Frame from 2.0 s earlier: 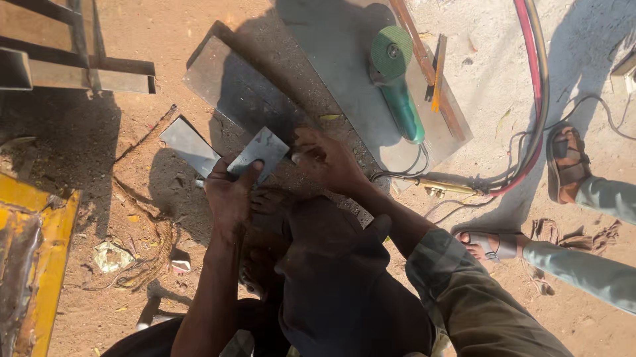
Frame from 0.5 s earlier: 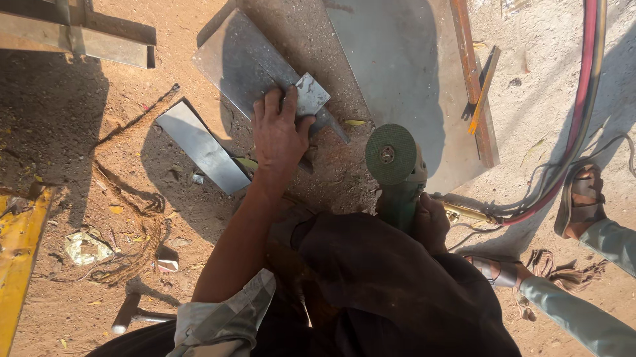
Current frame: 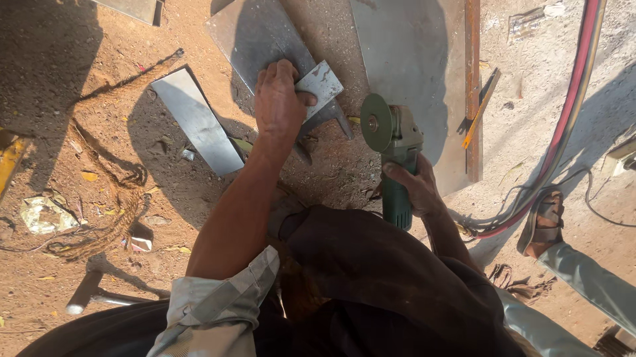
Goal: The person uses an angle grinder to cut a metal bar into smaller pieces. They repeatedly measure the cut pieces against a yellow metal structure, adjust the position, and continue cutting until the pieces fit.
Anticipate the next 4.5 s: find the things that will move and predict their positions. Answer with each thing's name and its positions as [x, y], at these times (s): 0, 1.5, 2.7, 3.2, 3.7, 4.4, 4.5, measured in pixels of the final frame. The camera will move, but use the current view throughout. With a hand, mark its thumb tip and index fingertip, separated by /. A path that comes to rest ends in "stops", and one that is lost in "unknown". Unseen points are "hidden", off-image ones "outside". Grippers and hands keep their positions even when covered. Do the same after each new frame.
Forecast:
small rectangular metal plate: [316, 89] [333, 83] [337, 84] stops
green angle grinder: [397, 159] [377, 142] [372, 140] [375, 140] [378, 136] [375, 132] [376, 127]
left hand: [312, 97]/[296, 74] [312, 76]/[312, 63] [316, 78]/[317, 80] [314, 80]/[317, 78] [316, 82]/[317, 76] [317, 88]/[316, 78] [319, 88]/[316, 76]
right hand: [389, 165]/[387, 156] [377, 151]/[384, 135] [372, 149]/[376, 134] [375, 150]/[382, 135] [378, 146]/[382, 132] [378, 142]/[382, 125] [376, 137]/[380, 121]

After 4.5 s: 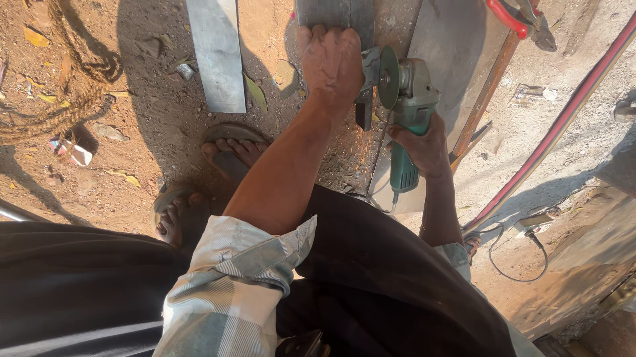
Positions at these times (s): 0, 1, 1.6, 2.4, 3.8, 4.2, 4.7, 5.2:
small rectangular metal plate: [368, 67] [336, 51] [339, 63] [216, 68] outside outside outside outside
green angle grinder: [408, 118] [426, 130] [427, 137] [464, 62] hidden hidden hidden hidden
left hand: [346, 61]/[349, 48] [338, 85]/[340, 59] [332, 94]/[331, 33] [236, 103]/[178, 30] unknown
right hand: [392, 129]/[398, 114] [410, 139]/[419, 127] [441, 135]/[422, 129] [456, 75]/[437, 61] unknown

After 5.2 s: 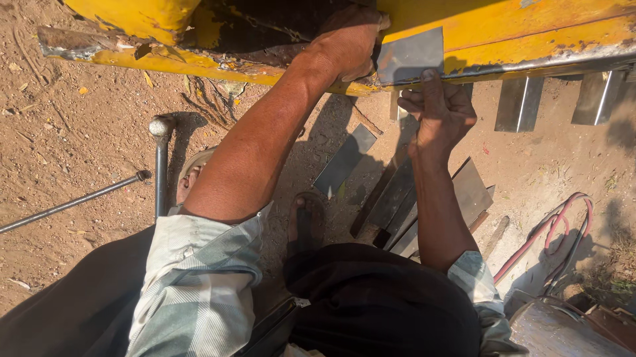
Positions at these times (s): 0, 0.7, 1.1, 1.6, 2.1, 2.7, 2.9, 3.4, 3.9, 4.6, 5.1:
small rectangular metal plate: [410, 58] [410, 51] [408, 54] [408, 52] [404, 52] [397, 53] [398, 55] [398, 52] [386, 66] [384, 79] [384, 62]
left hand: [363, 60]/[390, 17] [374, 49]/[383, 37] [371, 47]/[385, 34] [380, 44]/[383, 35] [395, 51]/[377, 26] [390, 67]/[368, 24] [392, 71]/[370, 21] [382, 79]/[380, 44] [398, 137]/[392, 90] [388, 116]/[391, 88] [391, 118]/[390, 81]
right hand: [430, 73]/[425, 82] [430, 76]/[439, 63] [423, 77]/[438, 69] [423, 74]/[433, 68] [421, 73]/[428, 73] [413, 83]/[440, 67] [411, 68]/[418, 65] [415, 67]/[421, 67] [409, 75]/[408, 74] [441, 105]/[453, 121] [426, 45]/[422, 22]

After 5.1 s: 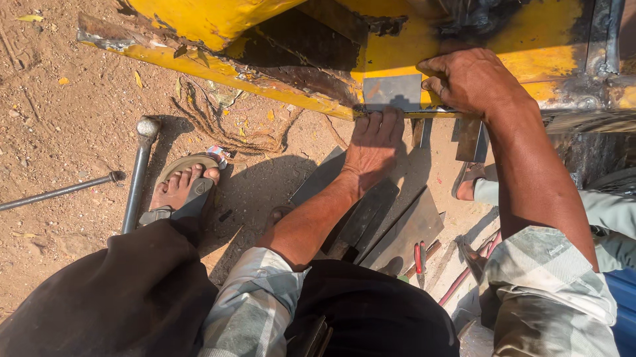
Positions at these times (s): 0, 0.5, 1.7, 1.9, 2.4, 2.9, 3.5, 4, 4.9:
small rectangular metal plate: [392, 93] [394, 91] [390, 200] [373, 203] [359, 208] [362, 203] [464, 299] [414, 300] [372, 245]
red-handled pliers: [419, 264] [419, 264] [419, 264] [419, 264] [419, 264] [419, 264] [419, 264] [417, 229] [372, 246]
left hand: [392, 141]/[395, 110] [395, 141]/[397, 103] [385, 234]/[375, 193] [372, 234]/[360, 199] [354, 224]/[346, 201] [356, 218]/[349, 200] [397, 224]/[400, 221] [387, 207]/[390, 205] [336, 247]/[337, 246]
right hand: [428, 85]/[426, 66] [431, 84]/[426, 66] [381, 229]/[392, 214] [365, 223]/[375, 210] [355, 229]/[366, 219] [356, 223]/[370, 217] [451, 303]/[456, 299] [407, 308]/[409, 312] [366, 263]/[373, 255]

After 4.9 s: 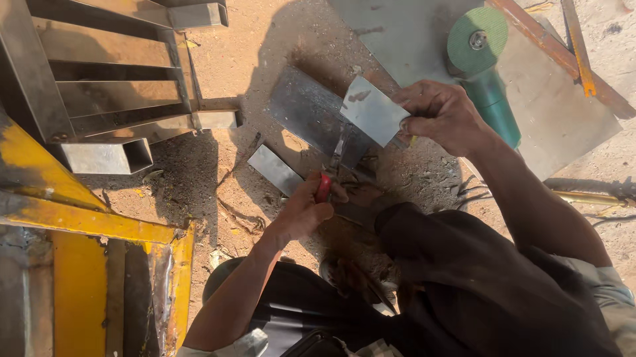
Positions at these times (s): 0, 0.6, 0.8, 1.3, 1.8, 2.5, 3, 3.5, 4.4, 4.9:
small rectangular metal plate: [375, 111] [354, 118] [353, 115] [346, 102] [348, 101] [357, 92] [367, 92] [375, 95] [376, 93] [377, 89]
green angle grinder: [485, 79] [485, 79] [485, 79] [485, 79] [474, 76] [433, 147] [435, 158] [432, 149] [431, 145] [432, 143]
red-handled pliers: [331, 171] [328, 164] [329, 160] [326, 141] [322, 136] [328, 131] [338, 131] [345, 132] stops
left hand: [328, 210]/[340, 193] [314, 200]/[316, 195] [319, 191]/[310, 179] [334, 160]/[311, 156] [328, 153]/[310, 153] [337, 145]/[316, 142] [340, 151]/[325, 137] [345, 149]/[336, 139] [344, 148]/[337, 143] [340, 147]/[337, 140]
right hand: [407, 124]/[399, 106] [387, 128]/[375, 109] [384, 126]/[373, 108] [372, 108]/[363, 91] [473, 116]/[500, 81] [440, 195]/[444, 168] [453, 197]/[458, 176] [444, 168]/[455, 152] [442, 162]/[455, 146] [443, 161]/[457, 144]

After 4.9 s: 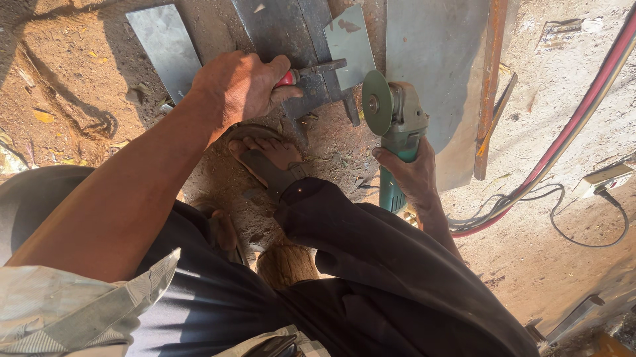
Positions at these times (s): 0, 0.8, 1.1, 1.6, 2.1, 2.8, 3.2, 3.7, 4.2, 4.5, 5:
small rectangular metal plate: [350, 47] [355, 40] [319, 46] [326, 53] [328, 55] [334, 52] [333, 46] [332, 44] [331, 41] [322, 40] [318, 32]
green angle grinder: [397, 139] [398, 133] [396, 135] [390, 126] [388, 127] [388, 122] [388, 112] [385, 109] [384, 104] [389, 91] [390, 107]
red-handled pliers: [301, 73] [309, 73] [288, 97] [288, 93] [290, 94] [296, 94] [303, 95] [304, 95] [303, 94] [303, 98] [301, 92]
left hand: [273, 90]/[271, 80] [293, 92]/[276, 77] [292, 135]/[261, 112] [276, 127]/[254, 110] [278, 124]/[258, 111] [284, 121]/[268, 113] [294, 125]/[279, 121] [296, 125]/[282, 122] [297, 126]/[282, 119] [306, 129]/[290, 122] [310, 122]/[291, 124]
right hand: [378, 154]/[390, 142] [373, 145]/[387, 133] [377, 148]/[388, 133] [371, 143]/[381, 125] [370, 145]/[383, 124] [368, 139]/[380, 118] [367, 130]/[381, 112] [366, 126]/[379, 110] [365, 119]/[376, 102] [372, 107]/[379, 93] [372, 128]/[383, 106]

